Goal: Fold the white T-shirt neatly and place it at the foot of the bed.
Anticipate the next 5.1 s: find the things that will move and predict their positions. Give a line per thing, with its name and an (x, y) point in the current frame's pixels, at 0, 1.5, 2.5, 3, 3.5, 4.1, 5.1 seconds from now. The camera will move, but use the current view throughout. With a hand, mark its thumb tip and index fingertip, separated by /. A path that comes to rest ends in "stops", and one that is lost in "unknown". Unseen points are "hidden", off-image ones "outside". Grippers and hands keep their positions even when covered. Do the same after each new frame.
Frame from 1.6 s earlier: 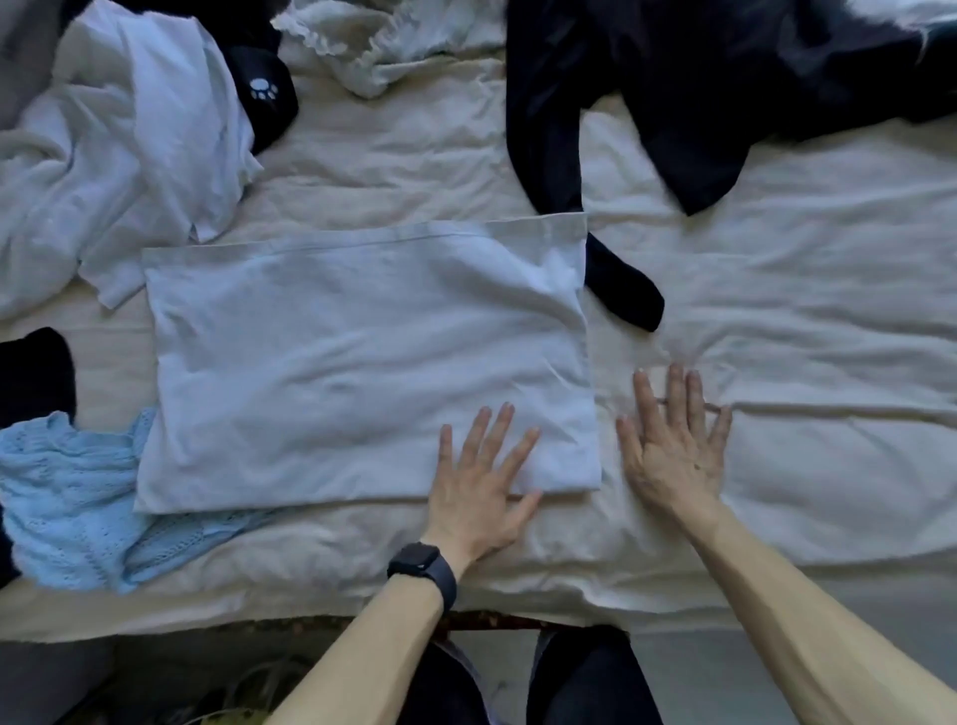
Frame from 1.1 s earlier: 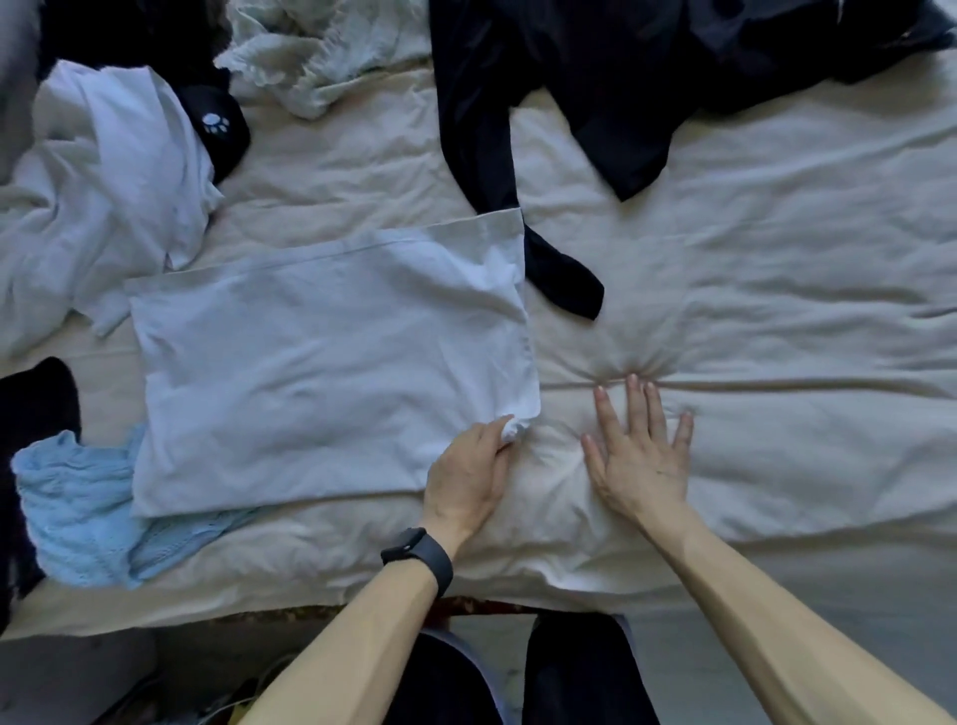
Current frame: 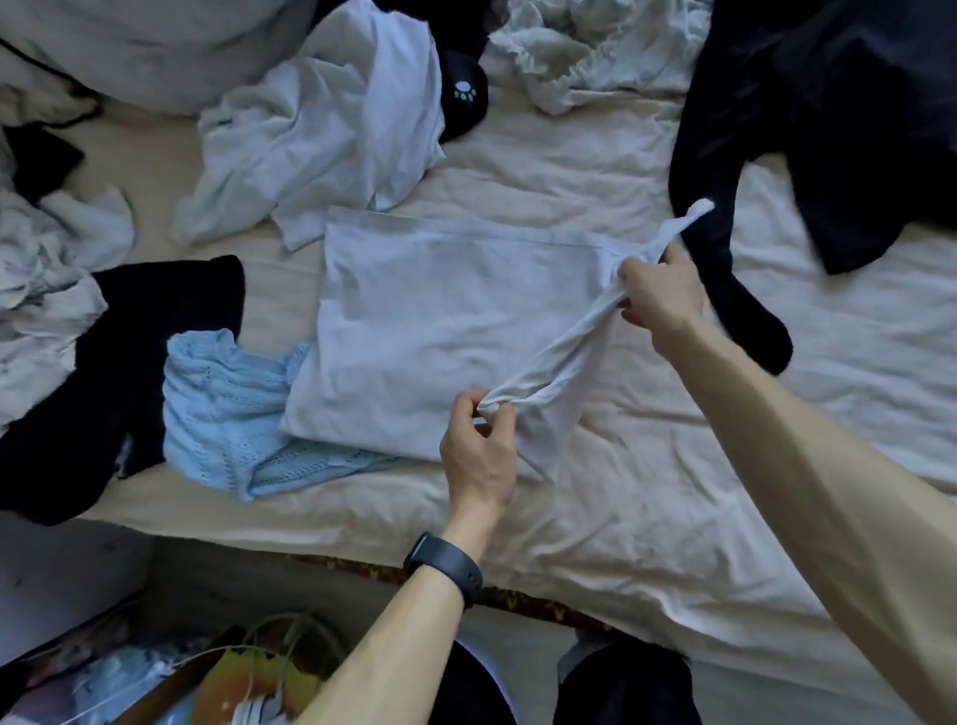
folded white T-shirt: (449, 336) (390, 332) (396, 522) (413, 441) (426, 429) (422, 432) (432, 453)
left hand: (508, 401)/(502, 398) (305, 393)/(299, 403) (279, 607)/(276, 569) (319, 391)/(307, 415) (347, 362)/(336, 383) (343, 381)/(336, 386) (345, 368)/(349, 376)
right hand: (630, 268)/(628, 260) (448, 438)/(452, 453) (504, 625)/(507, 603) (516, 399)/(514, 421) (512, 379)/(519, 397) (508, 394)/(516, 414) (552, 448)/(546, 469)

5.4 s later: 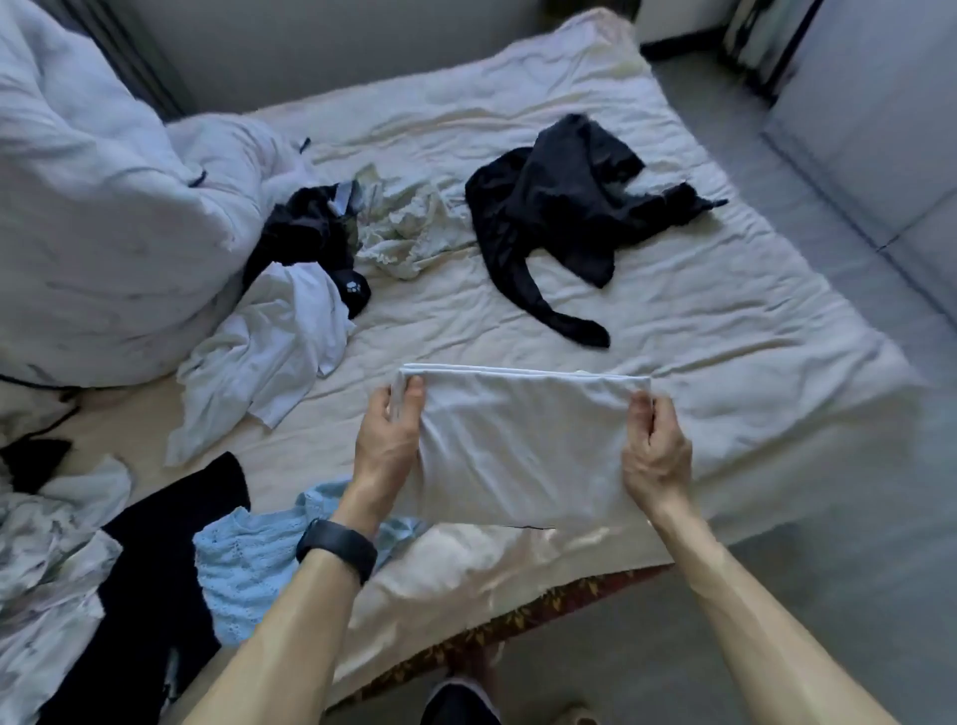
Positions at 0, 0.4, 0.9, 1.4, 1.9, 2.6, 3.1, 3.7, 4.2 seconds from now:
folded white T-shirt: (520, 447) (829, 445) outside outside outside outside outside outside (907, 207)
left hand: (422, 376)/(423, 396) (723, 318)/(732, 336) outside outside outside outside outside outside (923, 252)/(896, 273)
right hand: (640, 395)/(631, 419) outside outside outside outside outside outside outside (865, 153)/(838, 159)

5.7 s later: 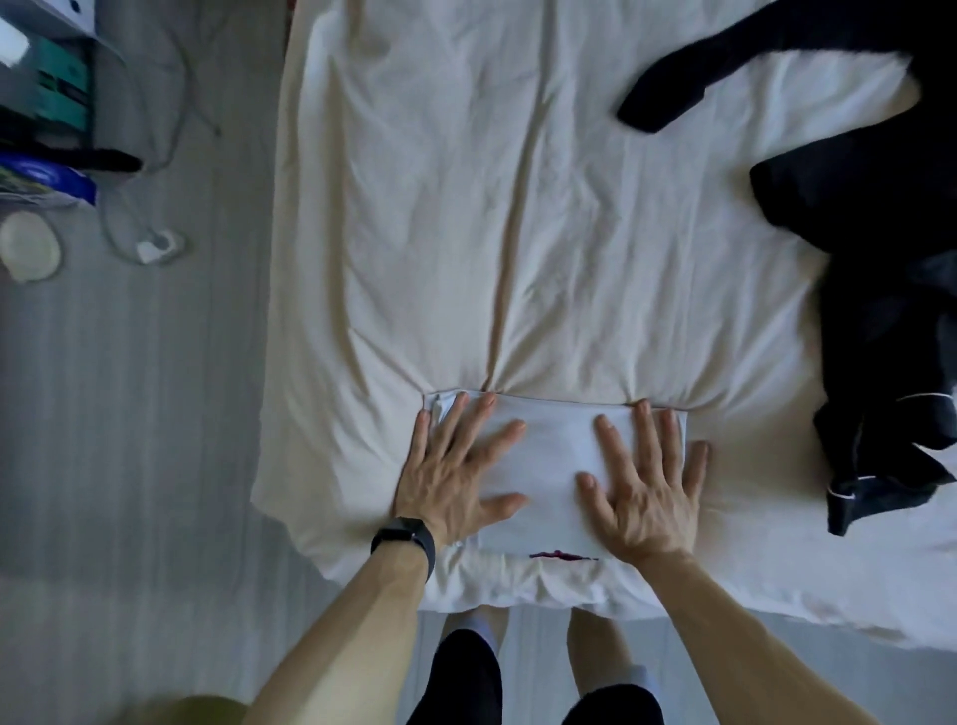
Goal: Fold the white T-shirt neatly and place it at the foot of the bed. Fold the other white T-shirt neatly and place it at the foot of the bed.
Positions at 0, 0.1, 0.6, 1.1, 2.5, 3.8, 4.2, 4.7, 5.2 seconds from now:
folded white T-shirt: (550, 475) (549, 476) (591, 476) stops
left hand: (519, 496)/(513, 416) (520, 490)/(513, 413) (347, 517)/(374, 464) unknown
right hand: (584, 472)/(604, 415) (585, 470)/(606, 414) outside/(742, 619) unknown

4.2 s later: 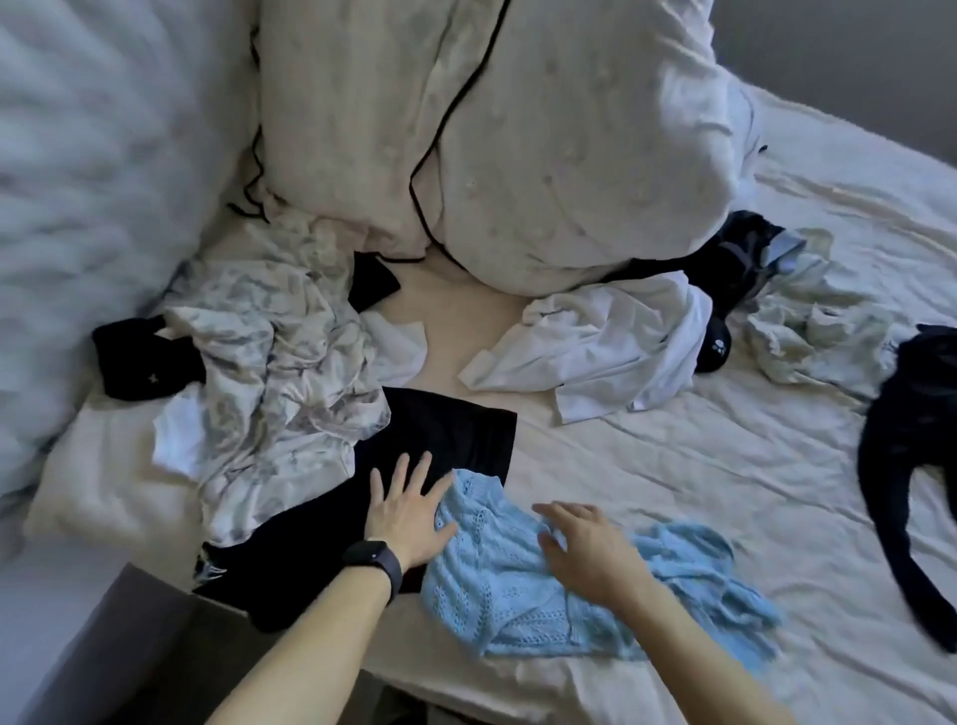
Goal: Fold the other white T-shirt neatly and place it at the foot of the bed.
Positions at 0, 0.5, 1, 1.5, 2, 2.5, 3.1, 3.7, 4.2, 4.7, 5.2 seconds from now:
white T-shirt with bear print: (606, 344) (606, 339) (643, 396) outside outside outside outside outside outside outside outside
left hand: (458, 518)/(452, 462) (446, 501)/(440, 444) (511, 462)/(494, 401) outside/(882, 599) outside unknown
right hand: (542, 531)/(533, 498) (518, 370)/(533, 355) (788, 484)/(780, 499) outside unknown

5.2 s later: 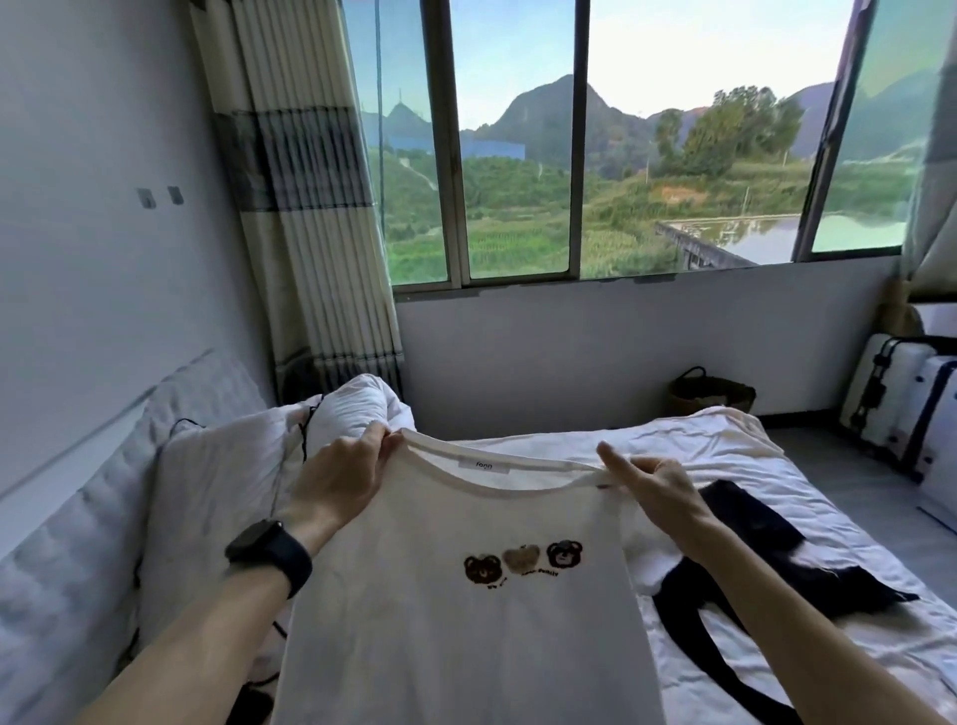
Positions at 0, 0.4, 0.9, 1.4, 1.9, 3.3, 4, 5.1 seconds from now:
white T-shirt with bear print: (478, 613) (459, 624) (491, 637) outside outside outside outside outside
left hand: (401, 427)/(386, 441) (379, 514)/(353, 512) (345, 513)/(342, 521) (349, 609)/(328, 622) outside outside outside outside
right hand: (592, 449)/(620, 491) (588, 486)/(597, 453) (627, 529)/(655, 539) (735, 616)/(731, 627) outside outside outside outside

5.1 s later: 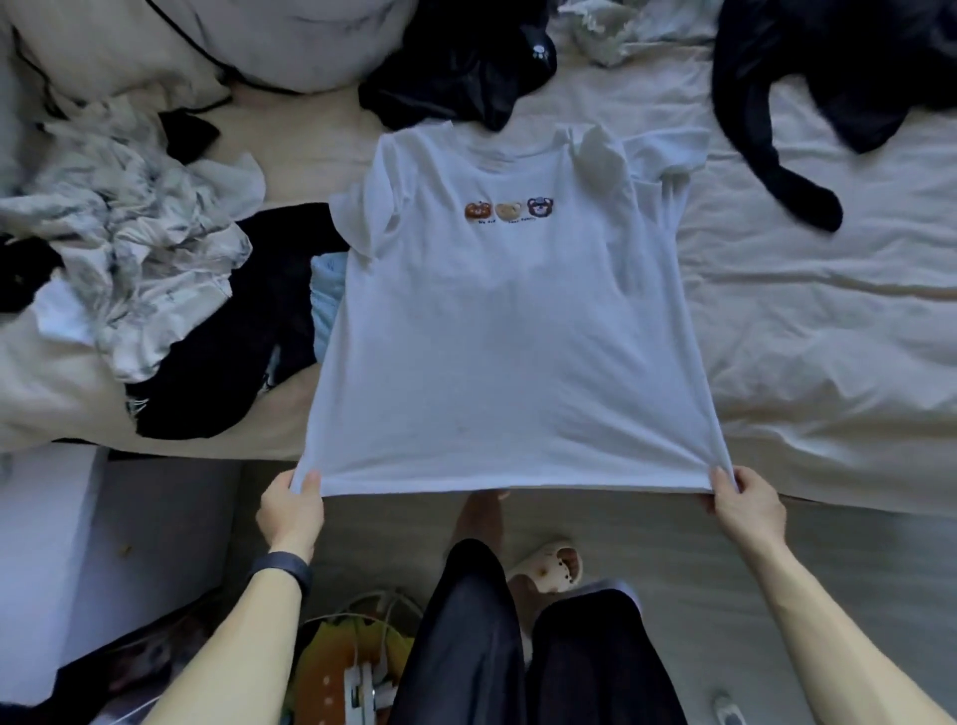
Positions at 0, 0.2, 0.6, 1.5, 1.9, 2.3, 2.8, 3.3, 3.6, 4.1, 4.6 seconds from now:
white T-shirt with bear print: (511, 314) (515, 302) (514, 289) (602, 240) (622, 224) (647, 222) (541, 271) (547, 262) (560, 249) (562, 255) (558, 262)
left hand: (309, 473)/(312, 476) (346, 463)/(322, 446) (530, 296)/(522, 252) (682, 141)/(661, 141) (729, 134)/(717, 137) (759, 128)/(756, 128) (512, 203)/(540, 203) (621, 154)/(589, 174) (644, 139)/(630, 149) (661, 151)/(645, 141) (616, 160)/(590, 155)
right hand: (721, 471)/(712, 482) (688, 466)/(707, 467) (558, 300)/(572, 271) (698, 160)/(701, 175) (747, 205)/(749, 223) (743, 213)/(752, 224) (610, 285)/(603, 273) (652, 232)/(650, 242) (679, 245)/(682, 254) (671, 251)/(666, 255) (635, 254)/(639, 263)

